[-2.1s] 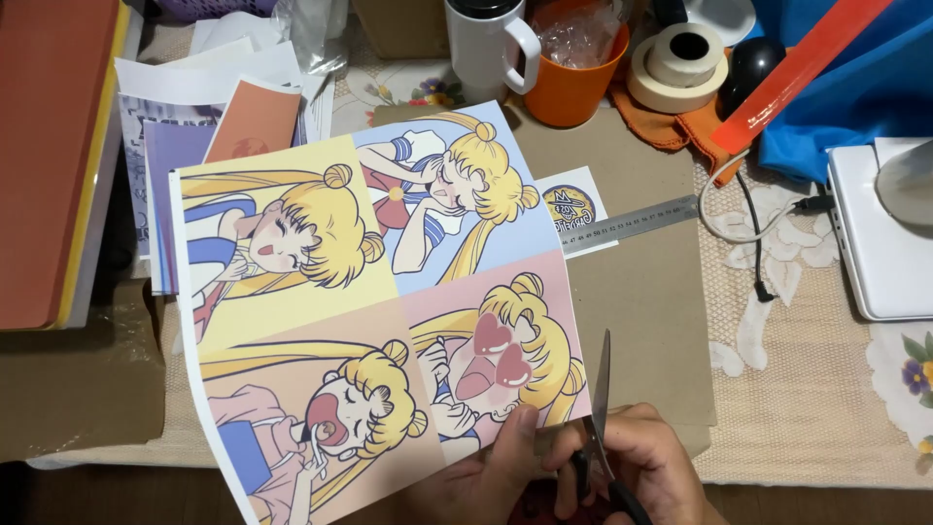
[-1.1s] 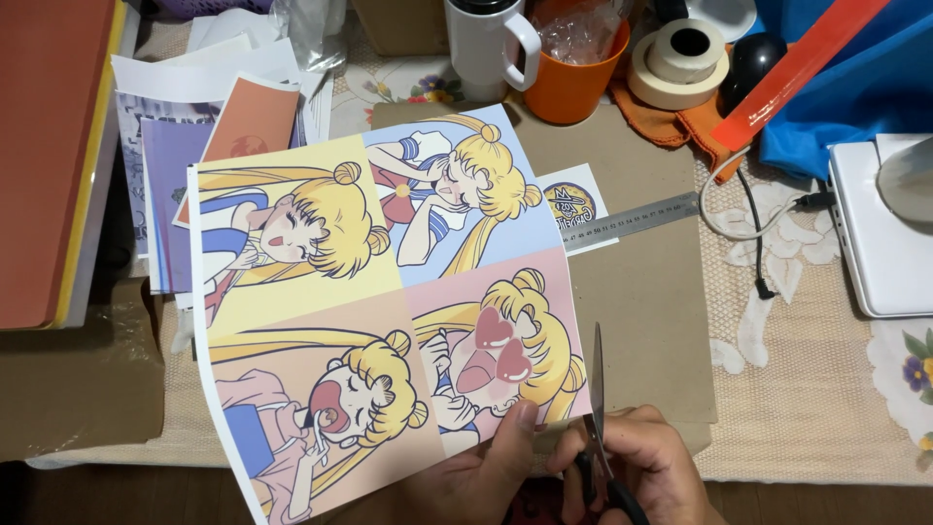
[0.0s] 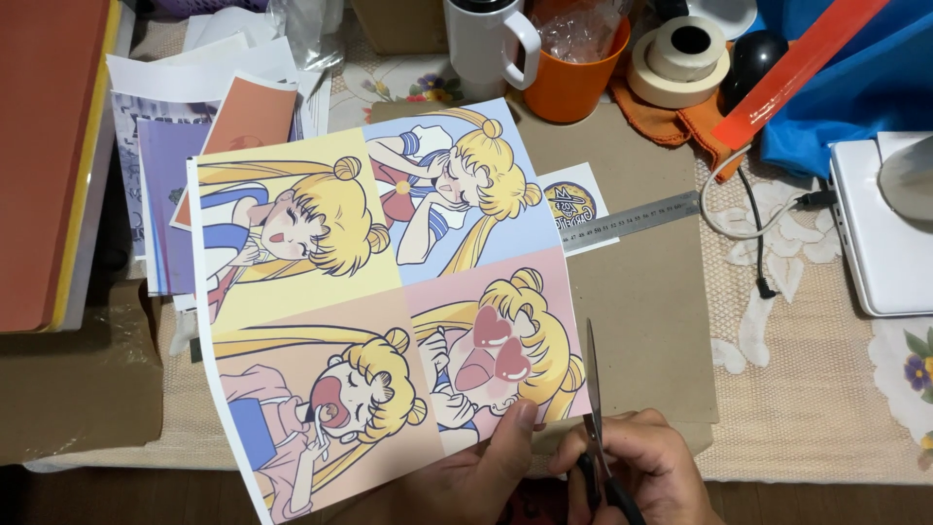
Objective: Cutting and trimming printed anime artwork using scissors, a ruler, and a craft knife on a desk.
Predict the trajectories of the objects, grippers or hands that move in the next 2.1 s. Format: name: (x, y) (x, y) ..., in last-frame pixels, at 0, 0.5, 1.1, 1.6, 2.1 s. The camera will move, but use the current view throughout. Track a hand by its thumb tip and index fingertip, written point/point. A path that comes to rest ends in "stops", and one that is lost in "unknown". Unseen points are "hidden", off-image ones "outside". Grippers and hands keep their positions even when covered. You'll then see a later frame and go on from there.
right hand: (612, 522)/(557, 481) (605, 515)/(557, 480) (605, 511)/(557, 473) (595, 508)/(562, 459) (583, 499)/(561, 468)

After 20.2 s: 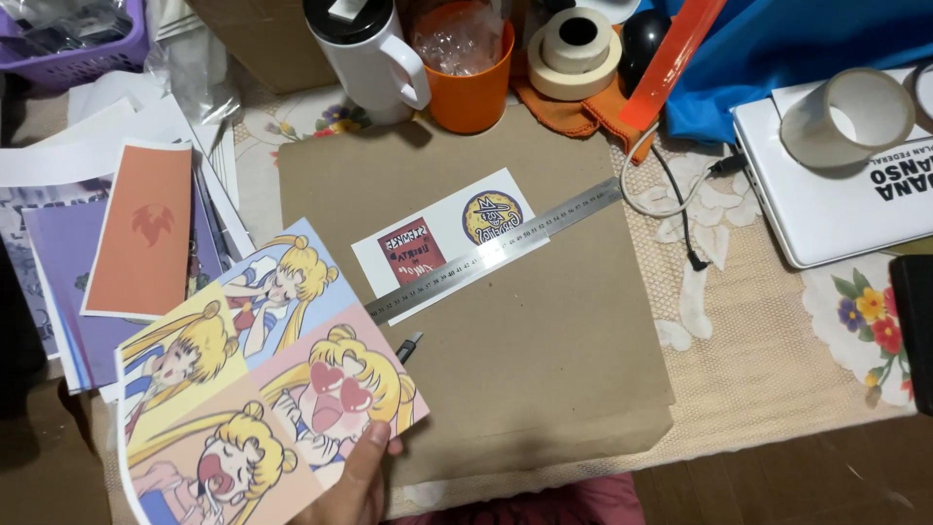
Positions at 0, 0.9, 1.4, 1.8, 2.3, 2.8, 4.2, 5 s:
Sailor Moon four-panel print: hidden (169, 378) (349, 308) (333, 300) (315, 302) (419, 341) (212, 362) (157, 458)
black-handled scissors: hidden (686, 353) (683, 363) (654, 374) (535, 405) (676, 318) hidden hidden
white paper with two logos: (450, 242) (450, 242) (450, 242) (450, 242) (450, 242) (450, 242) (441, 262) (423, 203)
right hand: (864, 461)/(846, 463) (674, 360)/(713, 313) (668, 356)/(709, 329) (644, 354)/(680, 318) (576, 339)/(574, 281) (667, 332)/(716, 320) (509, 279)/(500, 260) (425, 182)/(433, 169)

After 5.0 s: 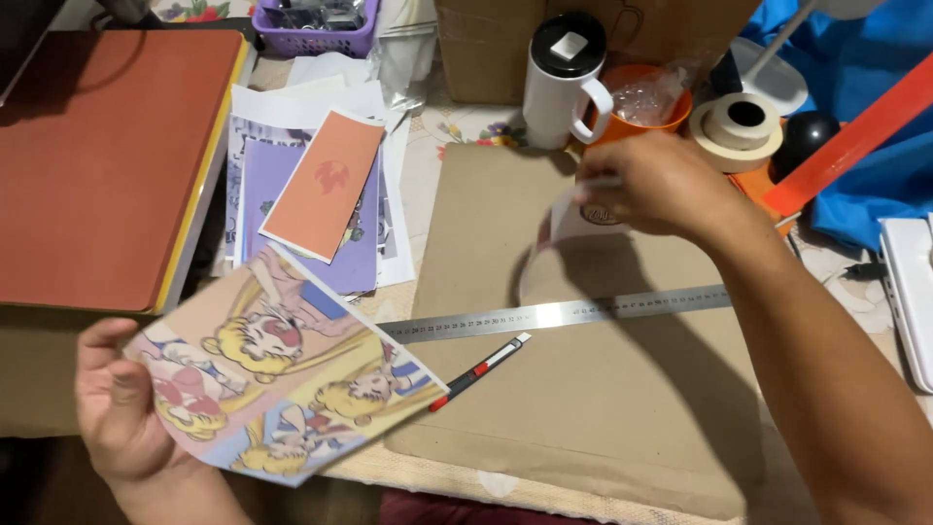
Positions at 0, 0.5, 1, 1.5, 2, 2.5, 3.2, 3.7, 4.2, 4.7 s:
Sailor Moon four-panel print: (284, 367) (322, 371) (301, 318) (474, 333) (424, 300) (439, 245) (562, 358) (548, 325) (536, 307) (541, 307)
white paper with two logos: (580, 219) (410, 188) stops
steel ruler: (539, 315) (539, 315) (539, 315) (539, 315) (548, 331) (526, 398) (567, 414) (561, 373) (579, 362) (586, 356)
red and black craft knife: (480, 370) (480, 370) (478, 402) (687, 287) (643, 305) (746, 381) (710, 325) (663, 308) (635, 382) (648, 374)
left hand: (124, 372)/(127, 333) (198, 359)/(199, 327) (193, 320)/(193, 290) (399, 257)/(393, 226) (373, 227)/(356, 186) (409, 147)/(409, 99) (587, 255)/(587, 207) (534, 392)/(532, 340) (532, 393)/(525, 322) (529, 423)/(514, 362)
right hand: (582, 202)/(589, 194) (455, 170)/(449, 123) (500, 381)/(495, 377) (678, 320)/(679, 292) (645, 340)/(652, 316) (744, 402)/(717, 391) (721, 336)/(712, 346) (662, 320)/(642, 298) (607, 355)/(594, 335) (627, 346)/(611, 330)

